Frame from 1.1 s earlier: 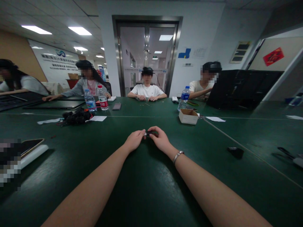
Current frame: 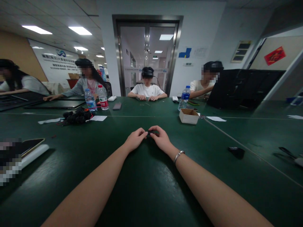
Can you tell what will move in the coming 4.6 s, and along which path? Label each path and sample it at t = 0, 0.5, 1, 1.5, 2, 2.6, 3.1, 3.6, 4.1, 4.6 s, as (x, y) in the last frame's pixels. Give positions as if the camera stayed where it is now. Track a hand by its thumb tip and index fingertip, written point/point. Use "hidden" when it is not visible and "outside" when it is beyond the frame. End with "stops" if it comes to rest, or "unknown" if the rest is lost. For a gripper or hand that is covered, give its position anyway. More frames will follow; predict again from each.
small black plastic part with metal piece: (151, 133) (150, 133) (151, 133) (150, 133) (146, 133) hidden hidden hidden hidden (56, 146)
small black plastic part with metal piece: (237, 152) (237, 152) (237, 152) (237, 152) (237, 152) (237, 152) (220, 147) (207, 142) (145, 136) (146, 136)
left hand: (147, 132)/(146, 136) (145, 130)/(145, 138) (146, 132)/(146, 134) (145, 130)/(145, 136) (144, 128)/(145, 130) (136, 130)/(136, 134) (71, 145)/(68, 147) (68, 143)/(64, 149) (65, 146)/(61, 148) (60, 148)/(55, 147)
right hand: (151, 134)/(149, 130) (151, 134)/(149, 130) (151, 134)/(149, 130) (151, 134)/(149, 130) (147, 133)/(148, 129) (151, 138)/(149, 129) (217, 141)/(223, 138) (204, 142)/(202, 142) (145, 138)/(145, 137) (145, 139)/(144, 137)

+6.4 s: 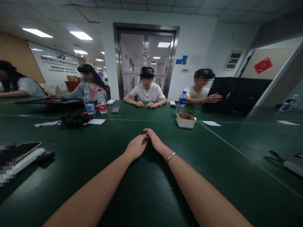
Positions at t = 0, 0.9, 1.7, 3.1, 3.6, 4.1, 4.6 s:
small black plastic part with metal piece: (147, 139) (147, 136) (146, 135) stops
left hand: (146, 141)/(148, 140) (143, 134)/(143, 133) (142, 132)/(141, 133) (144, 133)/(142, 132) (143, 132)/(141, 133) (144, 134)/(142, 132) (144, 131)/(141, 135)
right hand: (148, 130)/(142, 131) (148, 139)/(143, 134) (146, 138)/(144, 133) (145, 132)/(145, 134) (144, 134)/(145, 132) (147, 130)/(146, 135) (145, 134)/(146, 132)

